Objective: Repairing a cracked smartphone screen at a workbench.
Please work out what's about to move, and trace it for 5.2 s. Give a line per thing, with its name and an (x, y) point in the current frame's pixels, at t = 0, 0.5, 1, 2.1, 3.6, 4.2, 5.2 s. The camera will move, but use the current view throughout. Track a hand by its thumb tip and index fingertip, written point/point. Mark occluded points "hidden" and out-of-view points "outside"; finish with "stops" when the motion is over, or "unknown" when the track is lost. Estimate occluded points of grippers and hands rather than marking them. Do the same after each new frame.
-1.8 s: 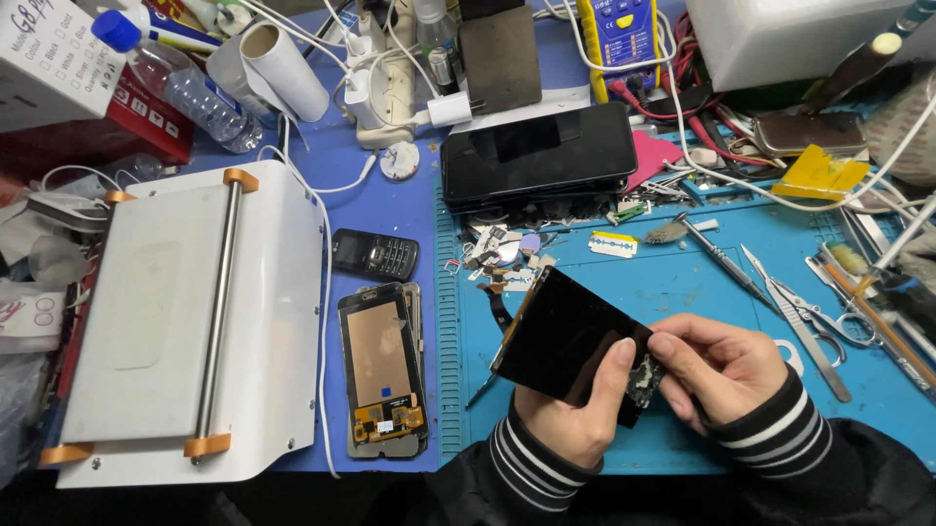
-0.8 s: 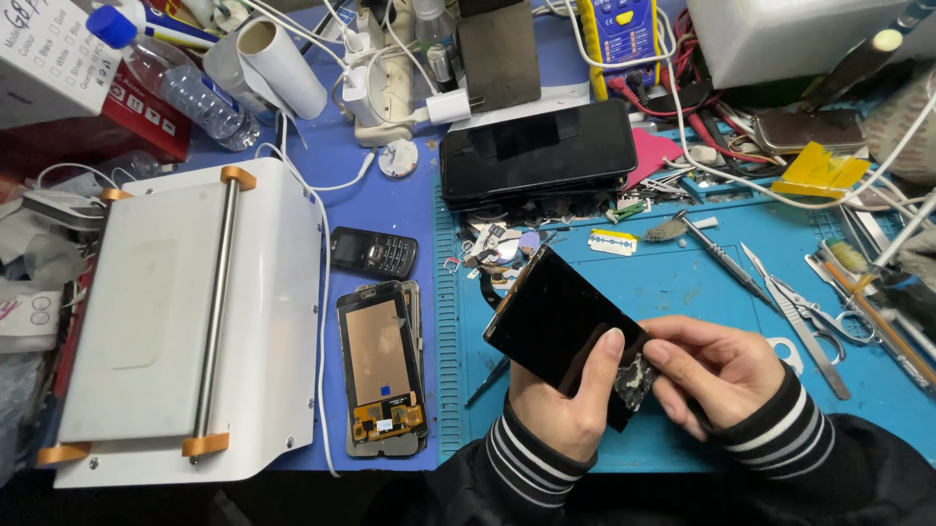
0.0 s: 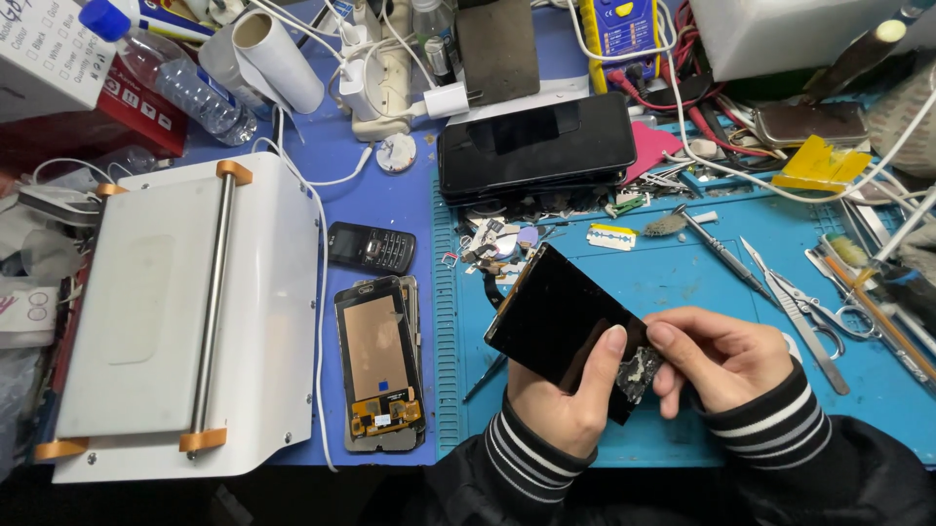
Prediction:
cracked black phone display panel: (570, 329) (557, 329) (553, 334) (562, 326) (555, 328) (557, 327) (542, 323)
left hand: (613, 338)/(601, 324) (599, 330)/(594, 325) (592, 334)/(591, 331) (607, 332)/(598, 322) (600, 332)/(598, 326) (601, 333)/(591, 317) (582, 321)/(573, 307)
right hand: (661, 334)/(641, 328) (707, 290)/(671, 296) (676, 332)/(687, 315) (659, 332)/(646, 333) (662, 332)/(645, 328) (659, 331)/(641, 325) (683, 316)/(644, 312)

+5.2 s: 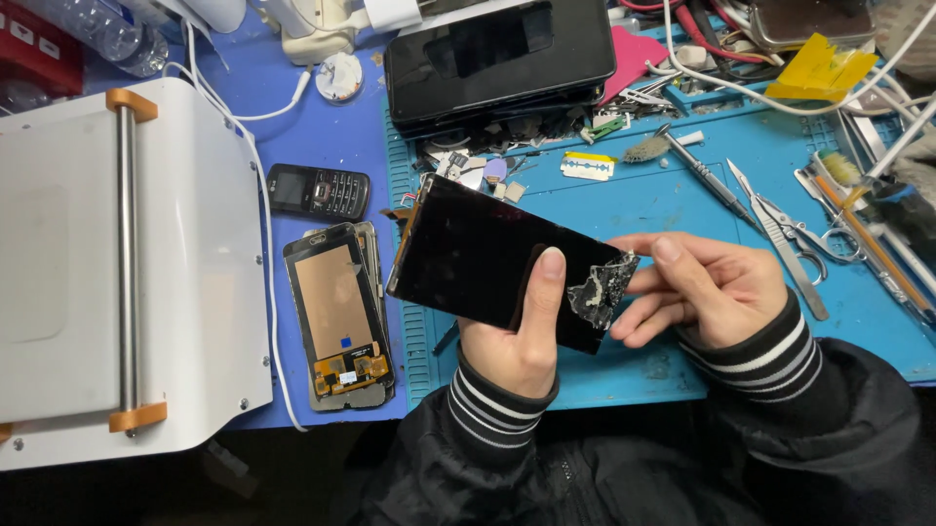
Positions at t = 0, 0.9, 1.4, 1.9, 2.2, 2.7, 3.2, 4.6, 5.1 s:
cracked black phone display panel: (509, 263) (519, 273) (521, 260) (522, 267) (516, 263) (524, 267) (528, 267) (514, 267) (519, 268)
left hand: (552, 260)/(542, 244) (574, 276)/(567, 264) (559, 265)/(542, 238) (564, 270)/(546, 254) (551, 264)/(531, 248) (563, 271)/(539, 248) (560, 272)/(544, 254) (546, 266)/(530, 249) (557, 271)/(545, 266)
right hand: (664, 247)/(622, 245) (634, 267)/(638, 273) (642, 271)/(622, 265) (633, 267)/(619, 264) (637, 271)/(613, 260) (637, 268)/(618, 262) (656, 258)/(624, 256) (651, 271)/(620, 257) (638, 276)/(610, 266)

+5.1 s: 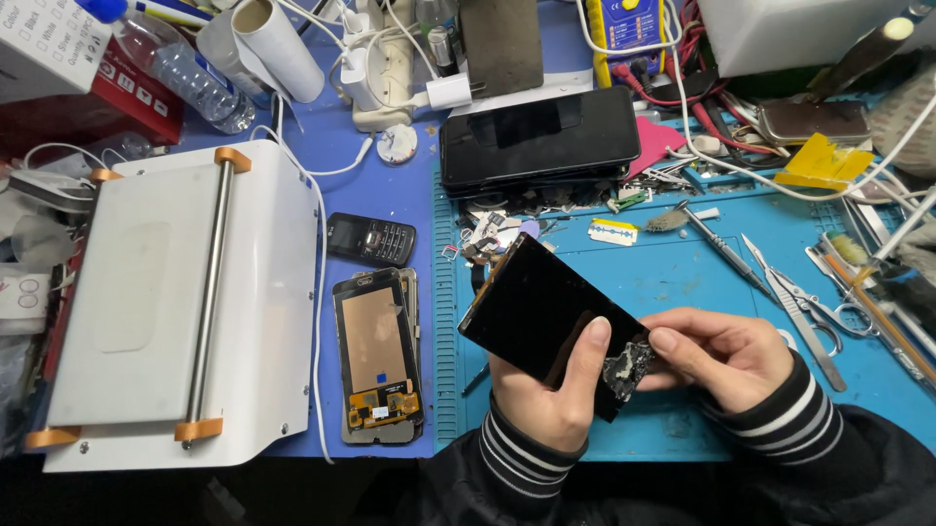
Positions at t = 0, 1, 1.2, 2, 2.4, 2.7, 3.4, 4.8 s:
cracked black phone display panel: (556, 324) (520, 315) (526, 316) (534, 319) (547, 329) (544, 329) (526, 327) (564, 329)
left hand: (596, 327)/(585, 322) (557, 311)/(542, 290) (563, 314)/(538, 284) (571, 319)/(544, 295) (593, 334)/(574, 317) (592, 333)/(577, 319) (568, 322)/(541, 296) (603, 337)/(591, 330)
right hand: (664, 340)/(638, 330) (654, 345)/(641, 304) (646, 357)/(640, 316) (688, 341)/(643, 328) (673, 329)/(659, 334) (662, 341)/(652, 351) (660, 356)/(648, 352) (658, 354)/(647, 347)

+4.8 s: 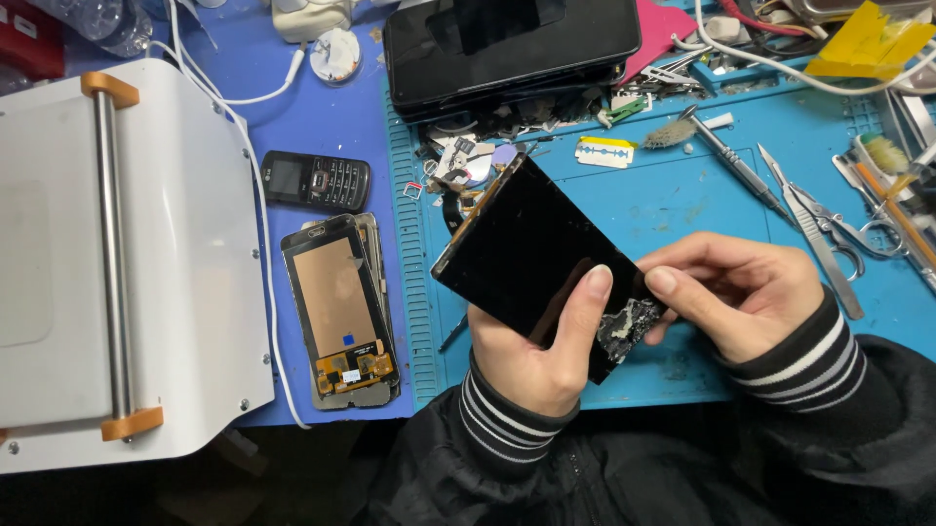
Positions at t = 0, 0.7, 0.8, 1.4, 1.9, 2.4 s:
cracked black phone display panel: (546, 266) (523, 264) (540, 262) (534, 264) (541, 266) (519, 259)
left hand: (592, 278)/(578, 271) (571, 265)/(558, 261) (586, 272)/(562, 253) (583, 275)/(571, 270) (586, 276)/(578, 279) (562, 260)/(555, 265)
right hand: (656, 285)/(642, 277) (665, 256)/(702, 277) (672, 252)/(670, 230) (655, 293)/(636, 273) (651, 293)/(634, 274) (651, 271)/(660, 239)

